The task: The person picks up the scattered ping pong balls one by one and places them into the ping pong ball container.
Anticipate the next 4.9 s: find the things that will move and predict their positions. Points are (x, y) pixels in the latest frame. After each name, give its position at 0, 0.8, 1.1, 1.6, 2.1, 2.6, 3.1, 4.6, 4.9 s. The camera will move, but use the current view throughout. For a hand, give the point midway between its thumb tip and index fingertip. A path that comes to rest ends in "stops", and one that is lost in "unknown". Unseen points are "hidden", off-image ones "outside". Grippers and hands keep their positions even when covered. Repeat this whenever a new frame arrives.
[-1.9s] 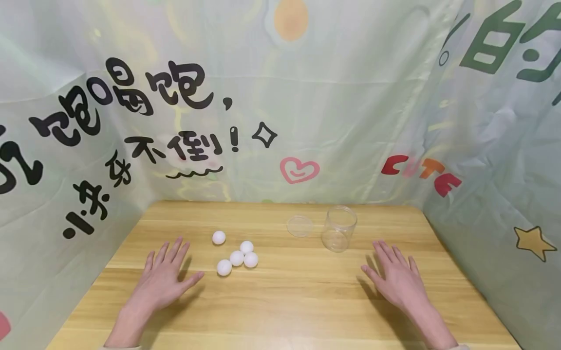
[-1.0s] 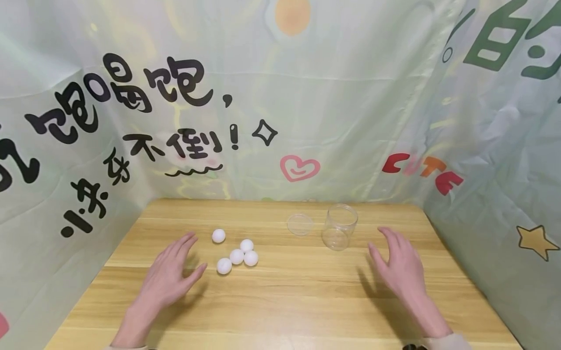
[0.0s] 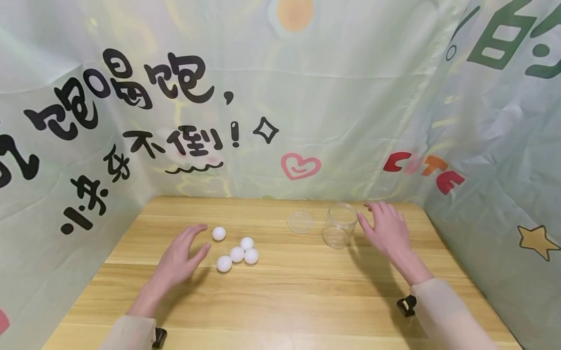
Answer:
white ping pong ball: (219, 233) (219, 233) (219, 233) (219, 233) (219, 233) (219, 233) (220, 233) (223, 220) (236, 214)
left hand: (211, 237) (211, 227) (217, 227) (223, 229) (224, 230) (224, 232) (225, 232) (227, 219) (240, 215)

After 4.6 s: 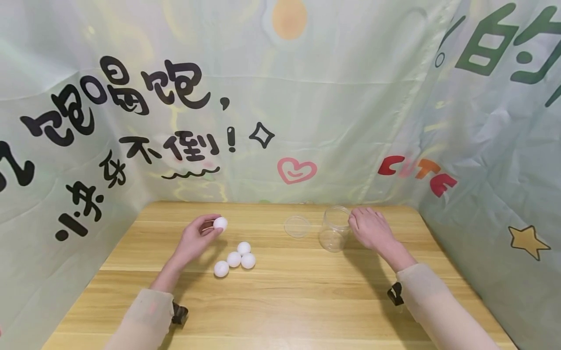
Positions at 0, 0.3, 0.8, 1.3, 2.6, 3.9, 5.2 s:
white ping pong ball: (220, 225) (233, 218) (256, 209) (279, 203) (324, 208) (330, 238) (330, 238)
left hand: (224, 224) (237, 219) (259, 210) (283, 203) (329, 208) (341, 213) (292, 207)

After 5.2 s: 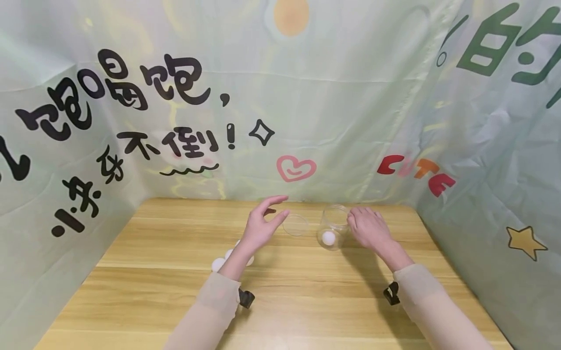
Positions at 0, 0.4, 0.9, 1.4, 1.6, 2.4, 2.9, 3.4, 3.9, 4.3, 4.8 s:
left hand: (292, 205) (277, 210) (259, 221) (240, 235) (233, 241) (225, 262) (227, 267) (226, 268) (226, 269) (225, 268) (225, 263)

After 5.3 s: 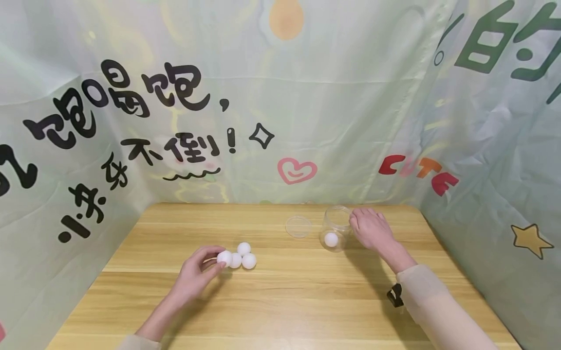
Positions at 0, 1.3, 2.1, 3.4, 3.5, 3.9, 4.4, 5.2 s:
white ping pong ball: (224, 259) (249, 238) (265, 229) (296, 221) (299, 220) (310, 216) (319, 213) (329, 212)
left hand: (228, 259) (253, 238) (269, 229) (301, 220) (304, 219) (315, 216) (325, 212) (335, 210)

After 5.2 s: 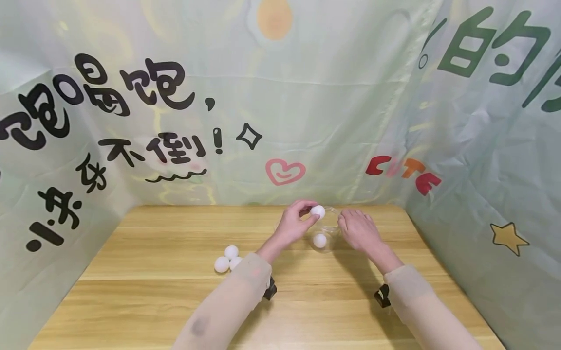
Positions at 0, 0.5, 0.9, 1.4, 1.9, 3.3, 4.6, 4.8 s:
white ping pong ball: (317, 213) (323, 212) (320, 230) stops
left hand: (324, 211) (329, 211) (330, 212) (328, 213) (321, 214) (276, 231) (227, 254) (227, 258)

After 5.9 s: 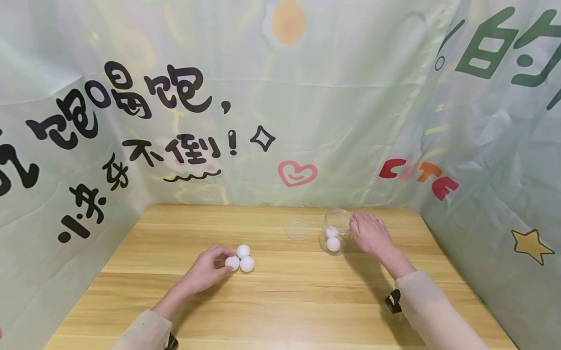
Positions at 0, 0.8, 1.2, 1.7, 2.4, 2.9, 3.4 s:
white ping pong ball: (232, 262) (230, 259) (231, 255) (237, 248) (253, 238) (266, 235) (280, 230)
left hand: (238, 264) (234, 259) (234, 255) (240, 248) (256, 239) (268, 236) (283, 230)

